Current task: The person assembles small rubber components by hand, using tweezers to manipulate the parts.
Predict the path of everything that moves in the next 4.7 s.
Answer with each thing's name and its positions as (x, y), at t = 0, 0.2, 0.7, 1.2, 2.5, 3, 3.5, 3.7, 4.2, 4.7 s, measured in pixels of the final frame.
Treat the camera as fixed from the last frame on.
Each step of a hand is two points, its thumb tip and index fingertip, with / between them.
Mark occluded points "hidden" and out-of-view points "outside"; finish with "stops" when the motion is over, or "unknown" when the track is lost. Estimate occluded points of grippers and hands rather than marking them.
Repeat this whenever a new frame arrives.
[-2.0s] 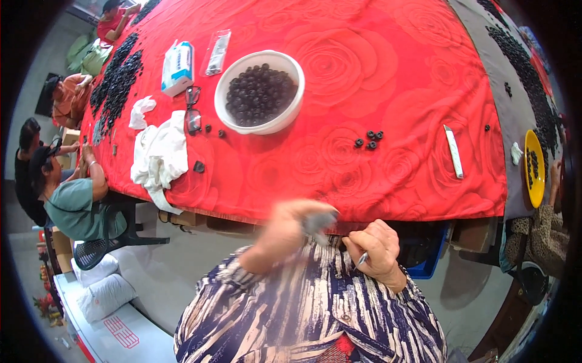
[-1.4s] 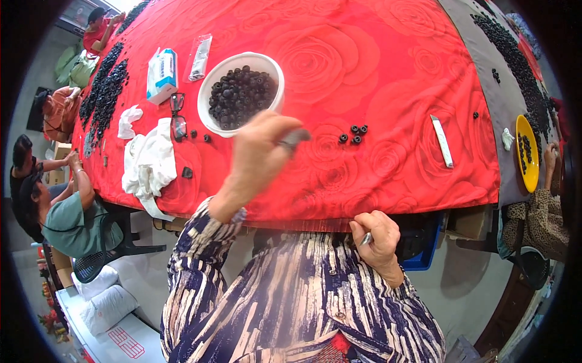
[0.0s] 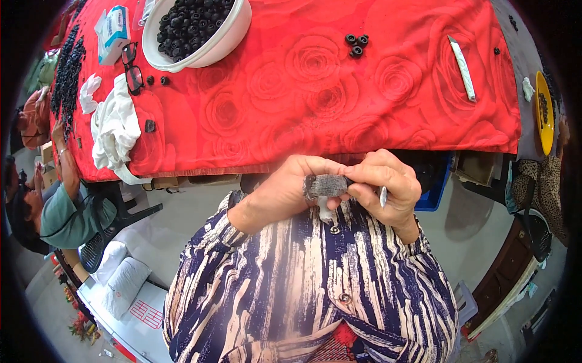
small metal hand tool: (383, 195) (385, 204) (380, 186) (353, 178) (351, 180) (365, 176) (369, 203) (371, 205) (370, 206) (349, 174)
small black rubber part: (348, 181) (350, 185) (341, 178) (345, 181) (344, 179) (341, 169) (346, 193) (345, 191) (339, 173) (343, 179)
left hand: (340, 184)/(353, 178) (340, 186)/(355, 179) (336, 184)/(345, 180) (331, 188)/(346, 180) (330, 184)/(344, 179) (332, 183)/(338, 165) (331, 183)/(338, 186) (334, 188)/(344, 190) (328, 176)/(342, 168) (329, 181)/(341, 175)
right hand: (347, 189)/(351, 172) (344, 192)/(352, 174) (352, 193)/(362, 169) (354, 184)/(350, 173) (350, 186)/(349, 174) (347, 188)/(351, 168) (338, 203)/(343, 184) (338, 205)/(341, 185) (343, 195)/(352, 176) (351, 179)/(348, 170)

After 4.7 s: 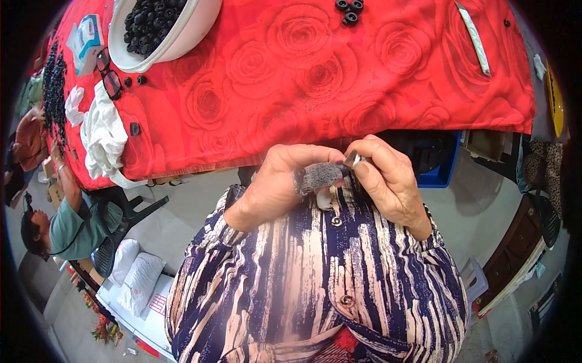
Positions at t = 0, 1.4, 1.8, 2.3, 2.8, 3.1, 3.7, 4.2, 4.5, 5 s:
small metal hand tool: (353, 160) (353, 170) (354, 176) (378, 166) (364, 195) (365, 158) (349, 159) (371, 189) (381, 174) (387, 163)
small black rubber part: (345, 170) (346, 177) (347, 182) (340, 166) (342, 159) (339, 160) (340, 158) (348, 154) (280, 114) hidden
left hand: (330, 170)/(344, 161) (331, 175)/(347, 167) (335, 181)/(346, 177) (331, 169)/(344, 164) (328, 161)/(345, 153) (328, 163)/(341, 152) (327, 162)/(340, 152) (332, 154)/(350, 153) (268, 118)/(276, 103) (211, 17)/outside
right hand: (355, 165)/(351, 155) (357, 174)/(353, 161) (360, 180)/(356, 166) (367, 178)/(369, 156) (348, 178)/(351, 163) (358, 171)/(358, 145) (350, 168)/(348, 152) (341, 166)/(348, 148) (351, 154)/(361, 152) (366, 145)/(375, 144)

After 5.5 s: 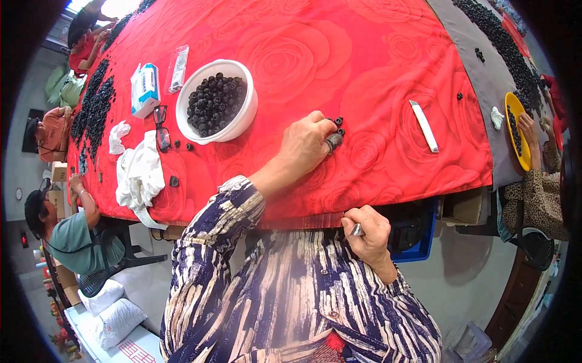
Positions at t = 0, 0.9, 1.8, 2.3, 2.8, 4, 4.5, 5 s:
small metal hand tool: (356, 231) (359, 220) (350, 255) (351, 256) (335, 233) (329, 245) (339, 227) (343, 252)
small black rubber part: (340, 132) (332, 211) (324, 237) (321, 234) (322, 236) (321, 237) (317, 224) (321, 238)
left hand: (334, 139)/(331, 131) (324, 218)/(335, 213) (318, 240)/(329, 234) (316, 242)/(327, 234) (317, 248)/(326, 236) (313, 240)/(323, 235) (315, 234)/(318, 220) (316, 238)/(325, 236)
right hand: (343, 221)/(349, 217) (336, 217)/(340, 200) (321, 247)/(327, 230) (326, 250)/(333, 231) (334, 238)/(332, 228) (330, 252)/(328, 241) (317, 237)/(322, 222) (319, 250)/(319, 232)

